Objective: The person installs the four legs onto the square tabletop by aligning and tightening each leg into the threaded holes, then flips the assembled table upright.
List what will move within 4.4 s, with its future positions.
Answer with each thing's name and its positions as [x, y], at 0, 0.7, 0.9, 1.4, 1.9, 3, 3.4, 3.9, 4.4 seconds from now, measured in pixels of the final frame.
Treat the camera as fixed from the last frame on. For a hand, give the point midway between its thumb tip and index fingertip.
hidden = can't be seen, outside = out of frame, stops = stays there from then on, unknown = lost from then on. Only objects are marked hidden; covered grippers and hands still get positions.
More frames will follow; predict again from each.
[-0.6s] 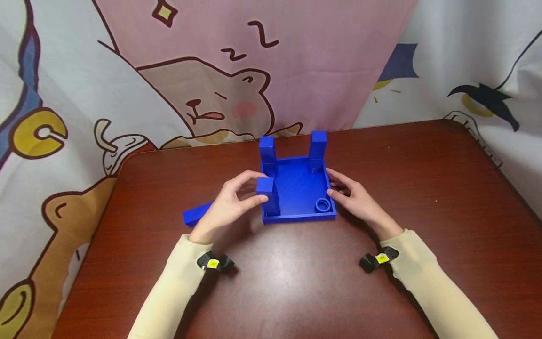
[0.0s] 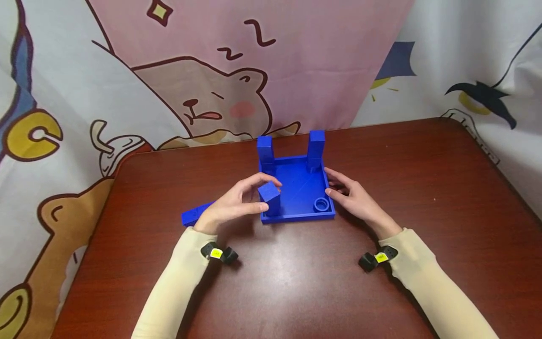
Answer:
left hand: [282, 194] [277, 190] [274, 192] [279, 194] [276, 192] [275, 186] [271, 186] [273, 188] [273, 183]

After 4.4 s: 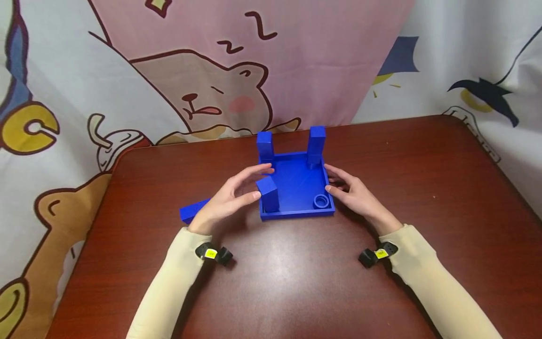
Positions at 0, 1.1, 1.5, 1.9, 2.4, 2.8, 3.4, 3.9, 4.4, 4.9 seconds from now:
left hand: [273, 180] [276, 180] [273, 184] [275, 187] [273, 186] [271, 184] [270, 183] [226, 184] [193, 195] [194, 213]

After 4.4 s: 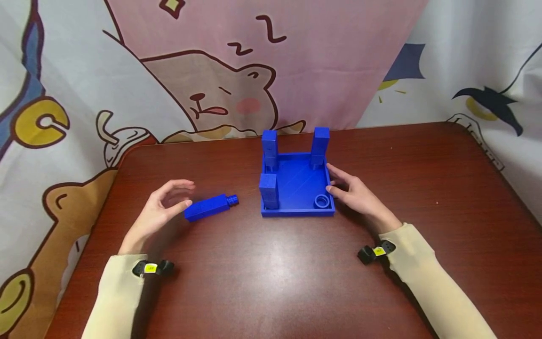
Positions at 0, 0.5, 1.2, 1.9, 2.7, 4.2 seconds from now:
blue square table leg: [210, 206] [209, 206] [205, 203] [210, 197] [260, 209] [324, 188]
left hand: [198, 194] [199, 211] [195, 202] [208, 190] [269, 206] [340, 182]

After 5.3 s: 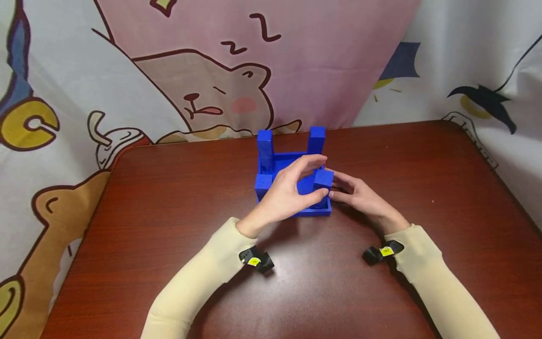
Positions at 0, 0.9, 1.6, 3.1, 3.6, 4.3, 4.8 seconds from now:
left hand: [333, 175] [255, 172] [267, 181] stops
right hand: [332, 182] [332, 175] [328, 179] [321, 183] [333, 179] stops

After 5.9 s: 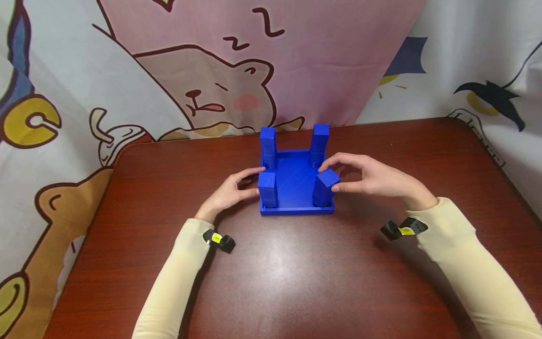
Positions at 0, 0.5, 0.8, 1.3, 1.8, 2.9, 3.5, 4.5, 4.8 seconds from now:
blue square table leg: [268, 189] [268, 189] [268, 189] [268, 189] [268, 189] [268, 189] [268, 189] [268, 189] [273, 178]
blue square table leg: [325, 187] [326, 187] [326, 187] [325, 187] [326, 188] [329, 183] [331, 181] [330, 180] [332, 174]

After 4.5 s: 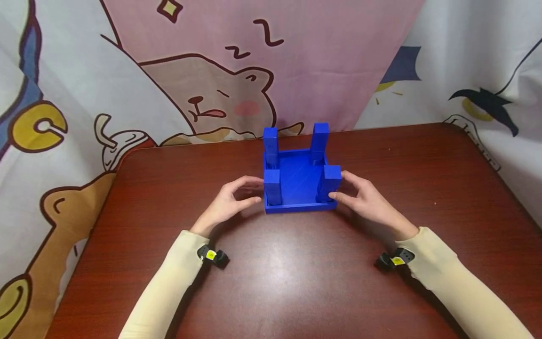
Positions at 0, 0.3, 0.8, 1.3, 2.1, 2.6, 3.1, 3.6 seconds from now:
blue square table leg: [273, 187] [273, 181] [267, 174] [265, 168] [265, 147] [257, 129] [262, 119] hidden
blue square table leg: [329, 184] [331, 177] [329, 159] [331, 146] [335, 133] [325, 115] [323, 111] hidden
blue square tabletop: [299, 181] [300, 180] [301, 179] [302, 182] [304, 176] [301, 164] [301, 167] [299, 173]
left hand: [268, 192] [266, 191] [256, 187] [268, 191] [268, 182] [265, 178] [263, 167] [262, 161]
right hand: [336, 186] [337, 180] [338, 160] [341, 145] [347, 137] [353, 155] [352, 143] [347, 144]

